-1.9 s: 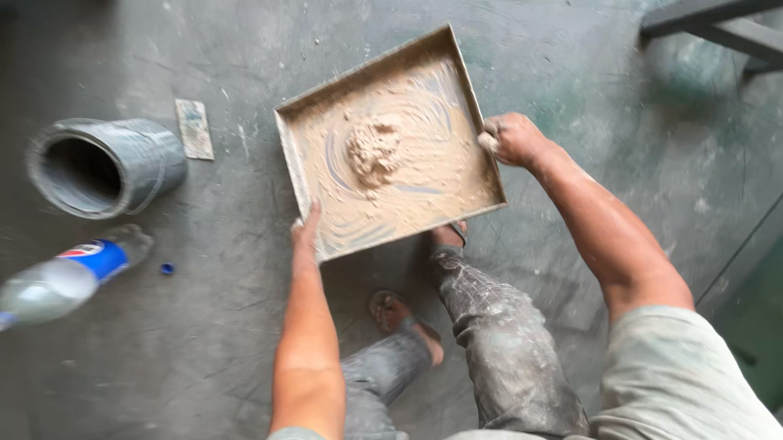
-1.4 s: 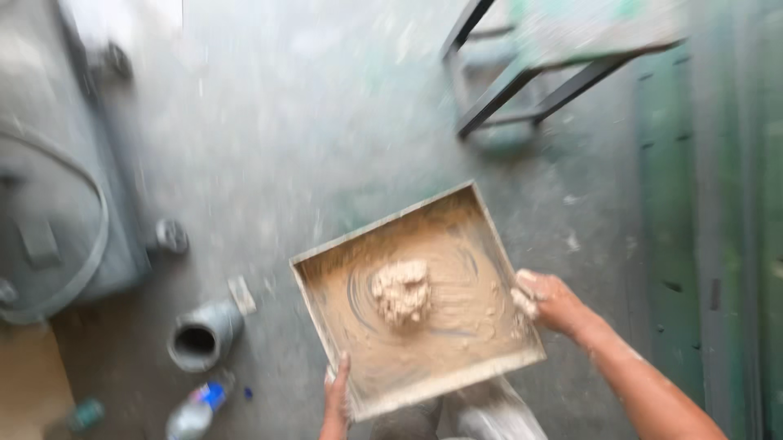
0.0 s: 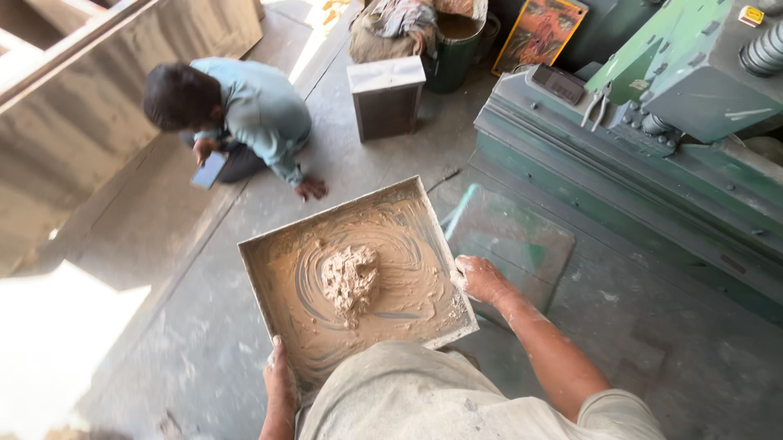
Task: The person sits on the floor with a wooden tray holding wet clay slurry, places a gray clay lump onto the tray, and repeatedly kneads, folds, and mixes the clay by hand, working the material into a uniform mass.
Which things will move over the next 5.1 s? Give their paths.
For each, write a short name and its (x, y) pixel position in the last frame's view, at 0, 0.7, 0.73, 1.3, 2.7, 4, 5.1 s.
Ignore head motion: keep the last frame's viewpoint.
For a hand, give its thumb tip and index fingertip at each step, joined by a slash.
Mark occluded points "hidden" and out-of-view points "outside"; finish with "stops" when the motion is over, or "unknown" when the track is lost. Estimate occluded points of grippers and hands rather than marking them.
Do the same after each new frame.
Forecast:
square clay-smeared tray: (357, 284) (391, 125) (393, 116) (394, 45) (370, 149) (371, 148) (377, 137)
tan clay mass: (350, 280) (385, 120) (386, 110) (393, 46) (378, 152) (371, 151) (373, 138)
gray clay lump: hidden hidden hidden hidden hidden (470, 34) (470, 57)
left hand: (275, 332)/(289, 330) (318, 119)/(323, 143) (320, 113)/(325, 138) (339, 50)/(350, 69) (331, 129)/(328, 156) (329, 131)/(329, 155) (335, 121)/(331, 143)
right hand: (449, 272)/(455, 268) (466, 150)/(472, 150) (465, 138)/(471, 138) (459, 51)/(456, 52) (450, 87)/(452, 91) (483, 21)/(477, 32) (491, 48)/(478, 46)

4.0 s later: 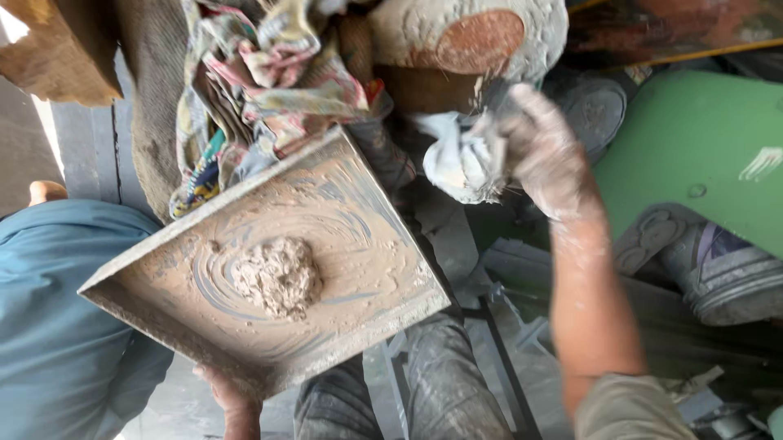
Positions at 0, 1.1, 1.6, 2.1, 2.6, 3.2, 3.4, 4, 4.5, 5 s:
square clay-smeared tray: (275, 266) (278, 252) (307, 234) (314, 236) (312, 240) (293, 270) (290, 272) (290, 270) (302, 268) (294, 251)
tan clay mass: (278, 276) (273, 261) (297, 249) (294, 248) (289, 246) (292, 259) (286, 260) (291, 264) (292, 256) (286, 238)
gray clay lump: (465, 159) (458, 117) (479, 214) (295, 284) (325, 247) (323, 286) (322, 291) (327, 290) (328, 283) (313, 267)
left hand: (193, 363)/(212, 336) (194, 355)/(205, 326) (231, 343)/(221, 343) (220, 299)/(193, 291) (223, 306)/(197, 298) (216, 323)/(189, 326) (211, 326)/(180, 330) (221, 325)/(193, 328) (225, 319)/(185, 326) (218, 305)/(182, 307)
right hand: (511, 154)/(487, 102) (519, 93)/(483, 77) (542, 220)/(455, 176) (309, 340)/(291, 297) (351, 295)/(355, 286) (405, 105)/(408, 94) (399, 111)/(404, 99) (443, 123)/(450, 102) (437, 132)/(434, 117) (586, 90)/(534, 79)

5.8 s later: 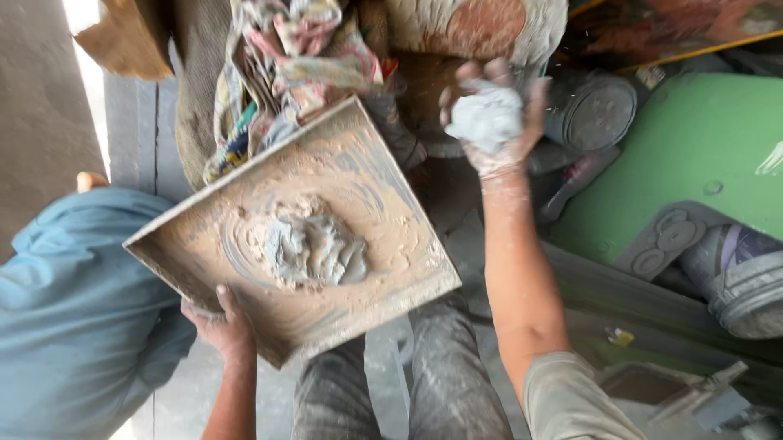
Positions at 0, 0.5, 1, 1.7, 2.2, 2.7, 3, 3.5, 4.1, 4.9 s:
square clay-smeared tray: (300, 235) (300, 233) (320, 218) (331, 218) (330, 220) (325, 223) (341, 266) (304, 401) outside outside
tan clay mass: (281, 222) (280, 222) (287, 226) (302, 237) (290, 238) (282, 237) (288, 276) (290, 423) outside outside
gray clay lump: (314, 249) (313, 244) (332, 233) hidden hidden hidden hidden hidden hidden hidden
gray clay lump: (486, 117) (451, 108) (495, 150) (312, 230) (308, 222) (327, 210) (340, 257) (291, 392) outside outside
left hand: (223, 288)/(188, 287) (222, 286)/(187, 284) (229, 278)/(200, 274) (240, 265)/(220, 255) (238, 264)/(223, 252) (222, 252)/(229, 242) (219, 296)/(227, 278) outside outside outside
right hand: (543, 85)/(496, 73) (500, 73)/(468, 72) (517, 150)/(504, 102) (310, 229)/(337, 252) (317, 260)/(314, 231) (438, 201)/(438, 192) (471, 266)/(470, 250) (383, 332)/(385, 312) outside outside

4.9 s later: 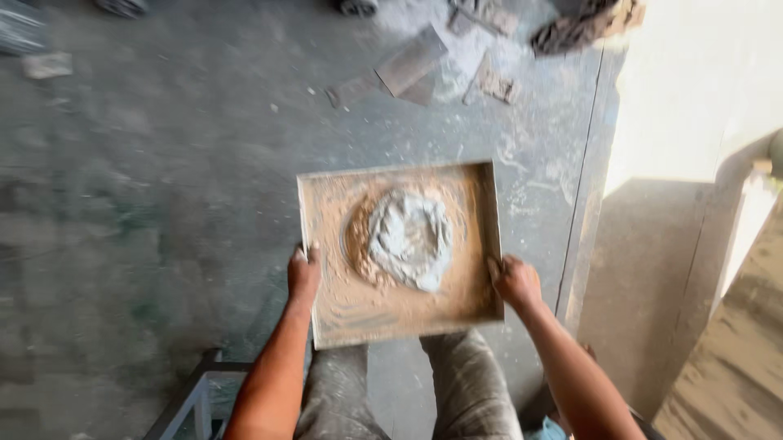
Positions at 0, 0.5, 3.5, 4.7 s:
square clay-smeared tray: (401, 252) (415, 177) (419, 181) (397, 211)
gray cylindrical paint can: (18, 27) hidden (141, 96) (314, 109)
tan clay mass: (362, 240) (390, 174) (399, 173) (366, 206)
gray clay lump: (410, 238) (420, 170) (423, 174) (395, 194)
left hand: (317, 236)/(310, 229) (362, 157)/(351, 158) (123, 103)/(109, 88) (292, 128)/(295, 117)
right hand: (488, 262)/(501, 271) (464, 183)/(472, 192) (376, 214)/(383, 211) (404, 198)/(422, 188)

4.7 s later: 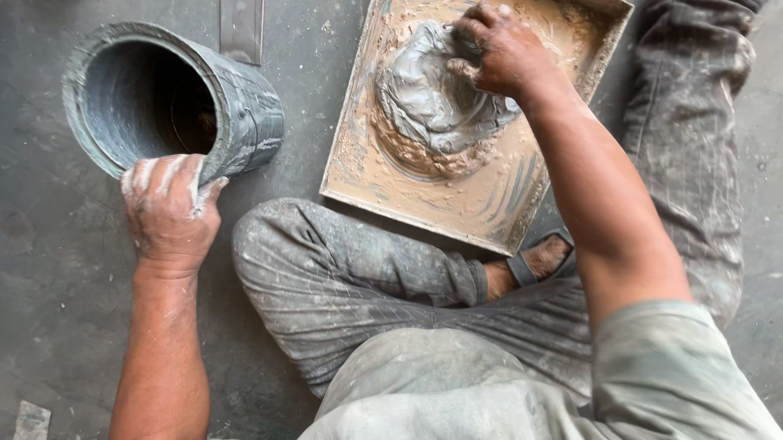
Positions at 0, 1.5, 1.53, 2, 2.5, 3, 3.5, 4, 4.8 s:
square clay-smeared tray: (471, 104) (481, 90) (480, 91) (491, 101) (494, 85) (485, 81) (496, 94) (492, 97) (480, 95)
tan clay mass: (428, 149) (489, 144) (492, 146) (486, 153) (495, 119) (476, 108) (486, 106) (481, 104) (468, 95)
gray clay lump: (440, 88) (460, 82) (458, 82) (450, 87) (471, 67) (456, 64) (464, 63) (472, 61) hidden
left hand: (222, 181)/(201, 162) (358, 85)/(361, 69) (356, 84)/(360, 69) (365, 62)/(364, 60) (342, 41)/(344, 27) (348, 62)/(346, 51) (372, 73)/(359, 21) (356, 60)/(340, 20) (349, 36)/(340, 36)
right hand: (459, 77)/(463, 31) (515, 91)/(520, 57) (517, 80)/(527, 53) (473, 20)/(467, 8) (386, 117)/(376, 107) (490, 187)/(470, 174) (414, 150)/(395, 138) (399, 68)/(398, 48) (496, 33)/outside

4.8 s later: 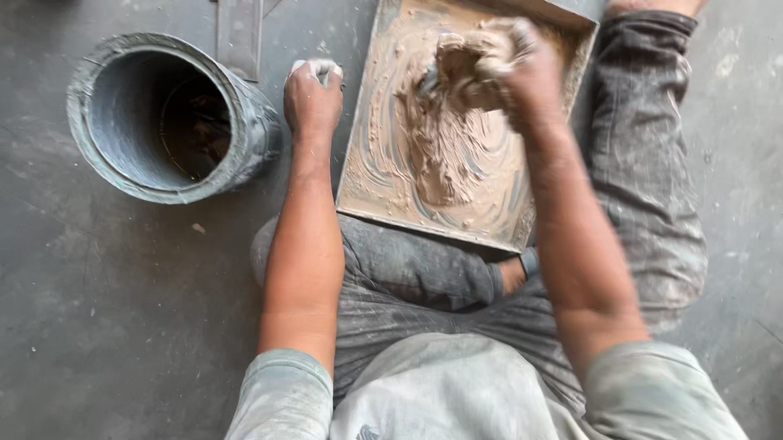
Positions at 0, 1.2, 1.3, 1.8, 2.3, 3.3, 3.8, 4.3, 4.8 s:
tan clay mass: (453, 116) (450, 112) (453, 118) (451, 108) (425, 101) (437, 125) (467, 104) (464, 102) (466, 131)
left hand: (341, 65)/(332, 65) (358, 123)/(335, 115) (363, 126)/(340, 114) (363, 135)/(348, 128) (349, 123)/(340, 119) (344, 93)/(339, 120) (332, 76)/(335, 92) (355, 97)/(342, 93) (359, 109)/(352, 105)
right hand: (477, 61)/(490, 31) (489, 133)/(474, 106) (508, 153)/(498, 133) (460, 114)/(470, 97) (413, 165)/(407, 155) (424, 29)/(451, 28) (404, 201)/(398, 189) (422, 181)/(405, 164) (451, 67)/(468, 38)

